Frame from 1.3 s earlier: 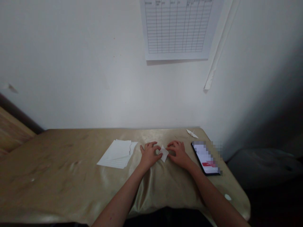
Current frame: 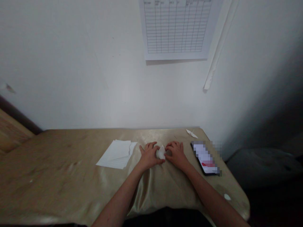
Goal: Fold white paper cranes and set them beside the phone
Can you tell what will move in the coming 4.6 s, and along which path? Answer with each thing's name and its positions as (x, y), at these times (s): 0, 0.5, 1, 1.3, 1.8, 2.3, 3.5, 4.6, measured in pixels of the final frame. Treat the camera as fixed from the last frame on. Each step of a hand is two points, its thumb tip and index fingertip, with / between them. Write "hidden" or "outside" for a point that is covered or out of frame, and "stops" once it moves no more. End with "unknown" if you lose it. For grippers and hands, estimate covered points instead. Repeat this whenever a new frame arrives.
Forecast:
left hand: (164, 162)/(161, 150) (164, 162)/(160, 150) (162, 152)/(161, 149) (160, 147)/(161, 146) (159, 145)/(160, 145) (161, 147)/(161, 147) (162, 150)/(162, 149) (161, 147)/(162, 148)

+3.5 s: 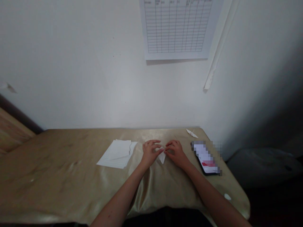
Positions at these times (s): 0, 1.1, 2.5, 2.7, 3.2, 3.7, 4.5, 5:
left hand: (162, 150)/(162, 149) (161, 147)/(162, 147) (161, 149)/(162, 150) (161, 148)/(162, 149) (160, 156)/(160, 155) (160, 156)/(160, 156) (161, 159)/(161, 153) (159, 157)/(160, 155)
right hand: (165, 151)/(164, 151) (164, 153)/(164, 153) (165, 152)/(164, 153) (165, 153)/(164, 154) (166, 154)/(165, 155) (164, 161)/(165, 155) (167, 153)/(165, 153) (168, 152)/(166, 153)

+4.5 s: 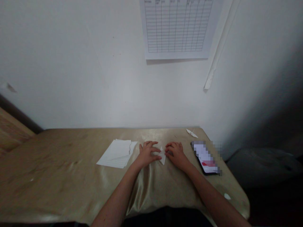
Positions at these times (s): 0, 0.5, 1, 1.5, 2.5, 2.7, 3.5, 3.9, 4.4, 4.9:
left hand: (160, 159)/(161, 153) (159, 156)/(160, 154) (161, 156)/(160, 155) (161, 156)/(160, 156) (161, 155)/(160, 153) (161, 156)/(160, 153) (160, 153)/(159, 153) (160, 154)/(163, 154) (164, 158)/(167, 153) (164, 158)/(165, 150)
right hand: (167, 153)/(165, 153) (168, 152)/(166, 152) (167, 152)/(166, 153) (164, 157)/(165, 154) (163, 160)/(164, 153) (164, 162)/(164, 151) (164, 156)/(165, 153) stops

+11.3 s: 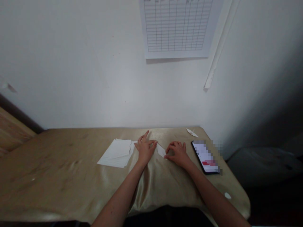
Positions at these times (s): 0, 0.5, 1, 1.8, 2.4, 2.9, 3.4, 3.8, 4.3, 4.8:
left hand: (156, 143)/(157, 142) (162, 157)/(165, 150) (163, 158)/(164, 148) (161, 151)/(159, 141) (163, 157)/(166, 149) (165, 157)/(164, 147) (161, 151)/(160, 141) (161, 151)/(157, 139) (158, 151)/(157, 145) (164, 157)/(163, 147)
right hand: (165, 156)/(167, 153) (165, 156)/(167, 153) (165, 156)/(167, 153) (166, 156)/(167, 153) (165, 155)/(167, 153) (164, 155)/(167, 152) (166, 155)/(168, 153) (167, 155)/(164, 146) (170, 152)/(162, 150) (169, 152)/(166, 153)

